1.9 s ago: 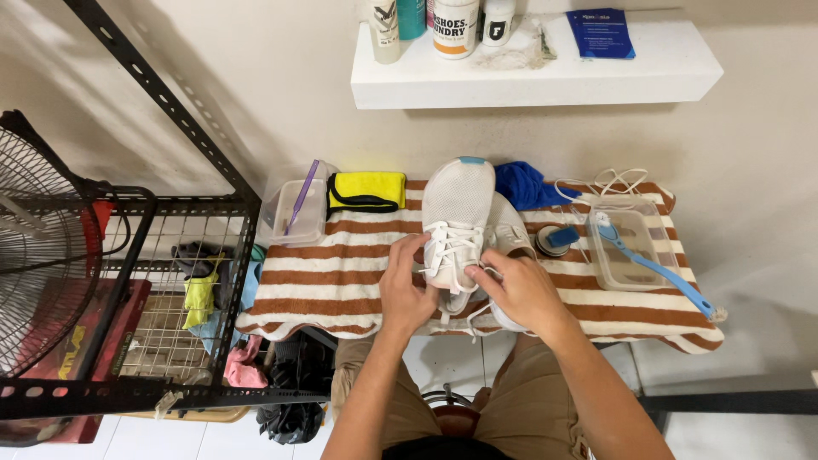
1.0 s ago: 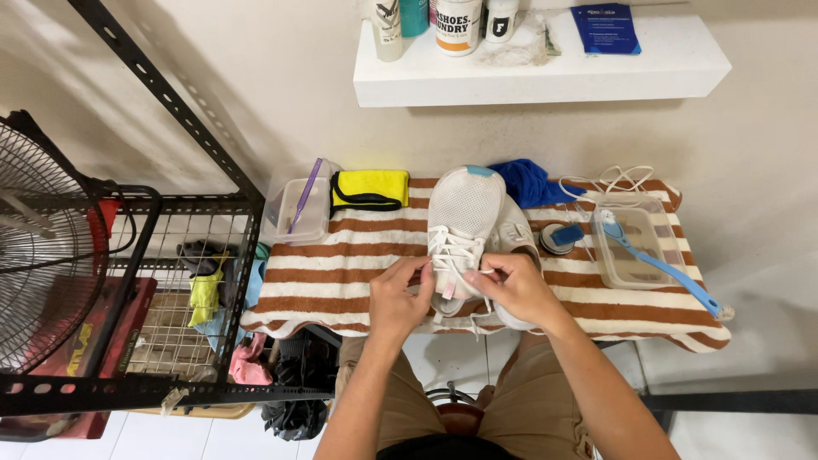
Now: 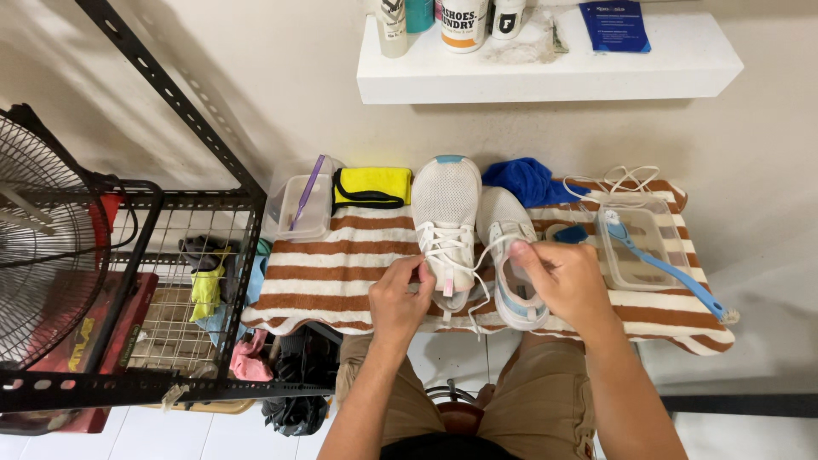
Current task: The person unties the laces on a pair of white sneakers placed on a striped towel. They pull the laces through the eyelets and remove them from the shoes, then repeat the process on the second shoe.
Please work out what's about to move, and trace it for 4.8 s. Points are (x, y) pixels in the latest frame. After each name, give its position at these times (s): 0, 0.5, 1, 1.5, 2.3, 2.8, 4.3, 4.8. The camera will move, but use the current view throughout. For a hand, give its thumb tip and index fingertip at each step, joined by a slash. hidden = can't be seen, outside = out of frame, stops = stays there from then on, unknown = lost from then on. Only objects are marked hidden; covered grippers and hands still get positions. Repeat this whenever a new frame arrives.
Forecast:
white sneaker with light blue trim: (446, 233) (456, 236) (443, 233) (446, 243) (449, 235) (446, 234) (455, 255) (461, 254)
white shoelace: (465, 262) (456, 255) (449, 250) (446, 255) (450, 249) (444, 242) stops
left hand: (422, 264)/(425, 260) (432, 267)/(433, 263) (436, 252)/(434, 253) (441, 266)/(430, 273) (447, 276)/(432, 278) (435, 268)/(414, 266) (386, 227)/(377, 241) (414, 244)/(398, 265)
right hand: (518, 246)/(521, 276) (465, 252)/(502, 172) (454, 255)/(475, 172) (452, 262)/(479, 189) (462, 250)/(480, 182) (455, 250)/(475, 175) (485, 242)/(480, 248) (485, 244)/(483, 254)

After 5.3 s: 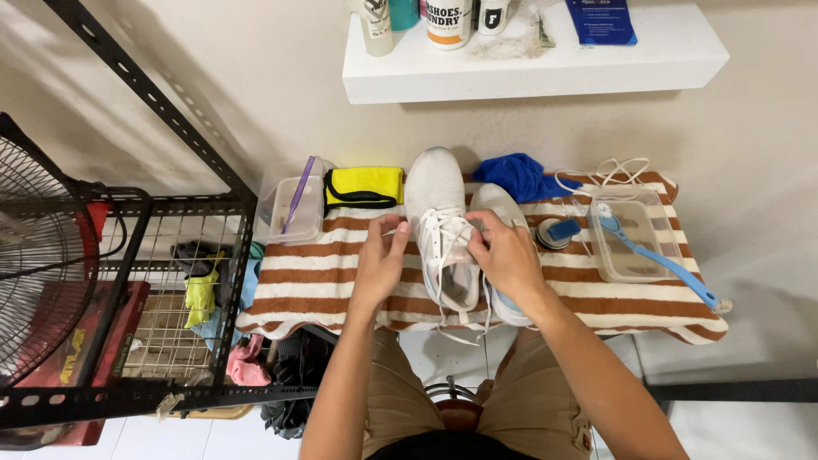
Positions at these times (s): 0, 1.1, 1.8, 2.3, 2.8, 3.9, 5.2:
white sneaker with light blue trim: (442, 233) (428, 233) (427, 234) (422, 235) (419, 231) (412, 228) (428, 225)
left hand: (406, 224)/(398, 218) (459, 174)/(435, 162) (451, 169)/(441, 160) (440, 169)/(430, 160) (439, 166)/(429, 157) (424, 164)/(413, 156) (458, 165)/(443, 154)
right hand: (478, 235)/(467, 219) (446, 239)/(447, 237) (459, 273)/(458, 267) (468, 295)/(464, 281) (512, 312)/(497, 304) (543, 259)/(527, 239) (432, 240)/(429, 234)

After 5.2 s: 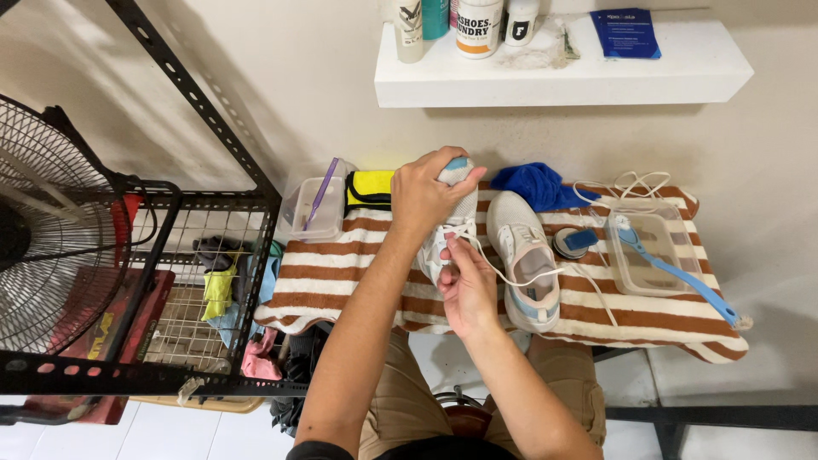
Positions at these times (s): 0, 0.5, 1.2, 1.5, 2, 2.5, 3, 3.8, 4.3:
white shoelace: (470, 245) (467, 254) (481, 262) (484, 262) (491, 261) (470, 278) (463, 256) (455, 255) (579, 278)
left hand: (481, 170)/(466, 158) (475, 171)/(463, 162) (484, 174)/(470, 164) (474, 167)/(454, 160) (472, 164)/(453, 156) (476, 165)/(457, 158) (480, 166)/(461, 157) (497, 174)/(480, 162) (487, 171)/(464, 160)
right hand: (451, 242)/(448, 236) (477, 260)/(465, 261) (521, 289)/(503, 277) (534, 306)/(510, 293) (542, 357)/(530, 337) (482, 363)/(488, 389) (468, 283)/(464, 269) (469, 251)/(477, 260) (794, 392)/(782, 380)

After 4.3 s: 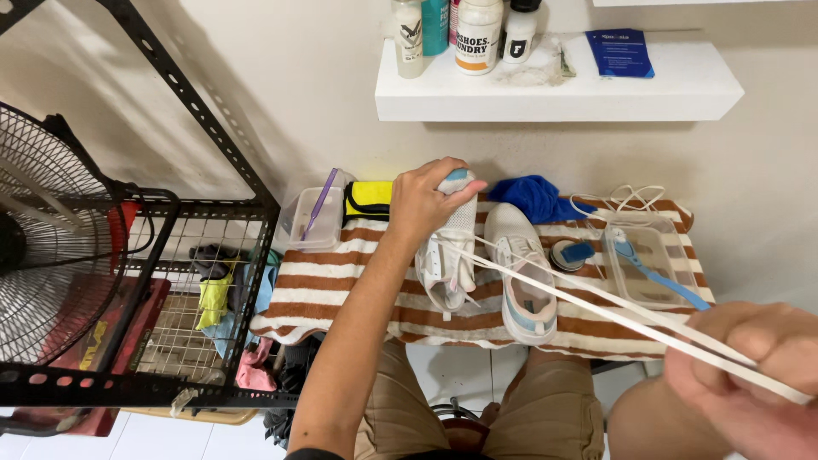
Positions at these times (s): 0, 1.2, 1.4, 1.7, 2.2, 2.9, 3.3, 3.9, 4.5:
white shoelace: (575, 293) (475, 308) (469, 353) (472, 295) (628, 224) (521, 280) (506, 271) (650, 138) (586, 196)
right hand: (787, 410)/(775, 397) outside/(507, 456) (458, 311)/(467, 306) (470, 249)/(480, 259) (768, 142)/(729, 187) (539, 281)/(524, 267) (520, 282)/(522, 283) (685, 131)/(682, 122) (598, 192)/(588, 186)

